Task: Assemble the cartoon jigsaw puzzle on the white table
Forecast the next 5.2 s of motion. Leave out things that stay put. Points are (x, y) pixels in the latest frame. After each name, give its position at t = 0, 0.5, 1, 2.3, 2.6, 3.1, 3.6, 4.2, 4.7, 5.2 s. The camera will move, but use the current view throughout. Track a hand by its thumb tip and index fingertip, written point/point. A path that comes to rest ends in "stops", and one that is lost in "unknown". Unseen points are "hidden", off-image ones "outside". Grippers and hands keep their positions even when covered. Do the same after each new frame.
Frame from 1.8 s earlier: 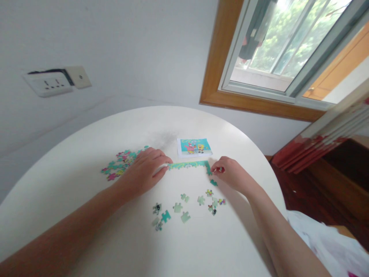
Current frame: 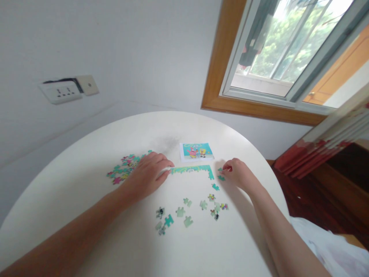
green and teal puzzle piece: (220, 170) (221, 168) (220, 165) (174, 177) stops
right hand: (223, 171)/(224, 172) (225, 172)/(223, 169) (223, 167)/(221, 163) (181, 191)/(177, 184) (176, 193)/(176, 185) (172, 194)/(176, 182) (172, 195)/(177, 184) (173, 192)/(174, 181) (197, 176)/(183, 169) (207, 180)/(194, 180)

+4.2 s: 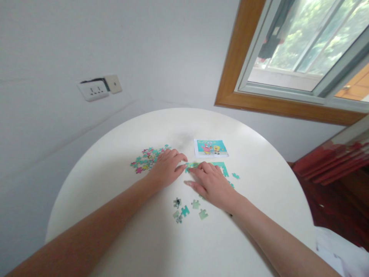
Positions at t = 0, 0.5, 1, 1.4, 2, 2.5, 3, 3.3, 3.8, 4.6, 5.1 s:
teal puzzle edge piece: (236, 175) (236, 175) (236, 175) (236, 175) (236, 175) (237, 175) (206, 174) (190, 175) (183, 178) (186, 177) (187, 176)
right hand: (189, 184)/(189, 174) (212, 171)/(198, 163) (222, 175)/(209, 175) (240, 170)/(231, 169) (243, 176)/(237, 172) (242, 177)/(238, 175) (211, 171)/(209, 171) (194, 172)/(193, 174) (194, 174)/(191, 175) (191, 181)/(191, 177) (193, 180)/(189, 173)

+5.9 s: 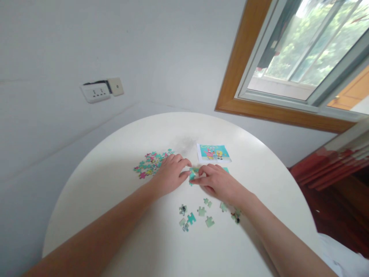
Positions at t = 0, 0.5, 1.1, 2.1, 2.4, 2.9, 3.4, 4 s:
left hand: (188, 172)/(190, 167) (188, 172)/(190, 167) (188, 172)/(190, 167) (187, 170)/(190, 168) (184, 169)/(189, 168) (183, 181)/(189, 169) (186, 180)/(190, 169) (186, 179)/(189, 169)
right hand: (201, 185)/(191, 185) (202, 182)/(191, 183) (199, 184)/(193, 185) (228, 164)/(219, 160) (240, 174)/(231, 167) (238, 178)/(231, 173) stops

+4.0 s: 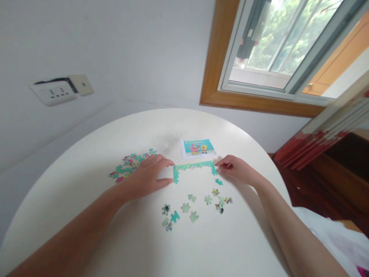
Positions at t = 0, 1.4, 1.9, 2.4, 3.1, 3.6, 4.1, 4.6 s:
turquoise puzzle edge piece: (219, 182) (209, 182) (207, 182) (207, 183) (209, 183) (220, 178) (217, 178) (217, 177)
right hand: (223, 170)/(216, 167) (216, 184)/(209, 184) (214, 181)/(206, 178) (216, 181)/(209, 184) (216, 186)/(210, 183) (228, 181)/(221, 178) (224, 180)/(218, 177) (224, 180)/(218, 178)

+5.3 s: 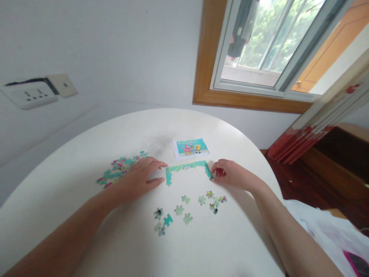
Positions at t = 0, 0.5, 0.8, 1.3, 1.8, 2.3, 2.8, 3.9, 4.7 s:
bright teal puzzle piece: (168, 220) (168, 220) (168, 220) (168, 220) (168, 220) (168, 220) (168, 222) (191, 186) (194, 187)
right hand: (217, 179)/(213, 177) (217, 179)/(213, 177) (220, 177)/(212, 178) (221, 175)/(214, 180) (220, 175)/(213, 179) (206, 184)/(197, 187) (175, 222)/(171, 220) (193, 181)/(194, 184) (195, 190)/(197, 187)

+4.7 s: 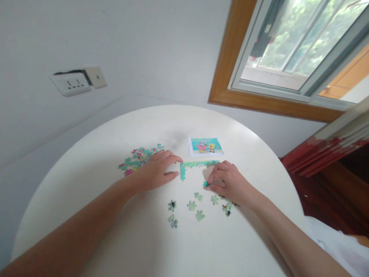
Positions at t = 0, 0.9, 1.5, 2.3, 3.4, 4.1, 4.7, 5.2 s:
bright teal puzzle piece: (206, 185) (207, 187) (194, 184) (183, 183) stops
right hand: (207, 188)/(209, 185) (214, 188)/(210, 187) (199, 186)/(198, 184) (188, 186)/(186, 185) (234, 175)/(225, 170) (233, 179)/(227, 176) (232, 178)/(225, 174) (206, 199)/(199, 194)

